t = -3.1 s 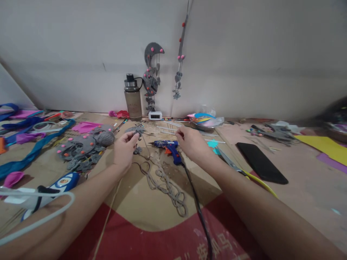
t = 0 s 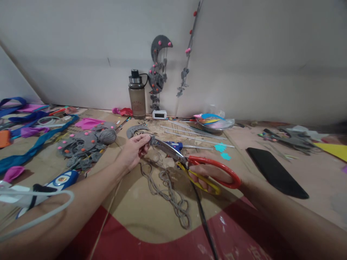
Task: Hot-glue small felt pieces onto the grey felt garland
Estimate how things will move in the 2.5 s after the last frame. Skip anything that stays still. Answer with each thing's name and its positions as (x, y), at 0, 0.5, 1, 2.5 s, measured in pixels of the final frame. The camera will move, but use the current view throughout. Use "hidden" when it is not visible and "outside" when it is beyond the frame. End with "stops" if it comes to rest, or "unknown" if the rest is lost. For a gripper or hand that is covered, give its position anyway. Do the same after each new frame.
scissors with red and yellow handles: hidden hidden (186, 162) (197, 153)

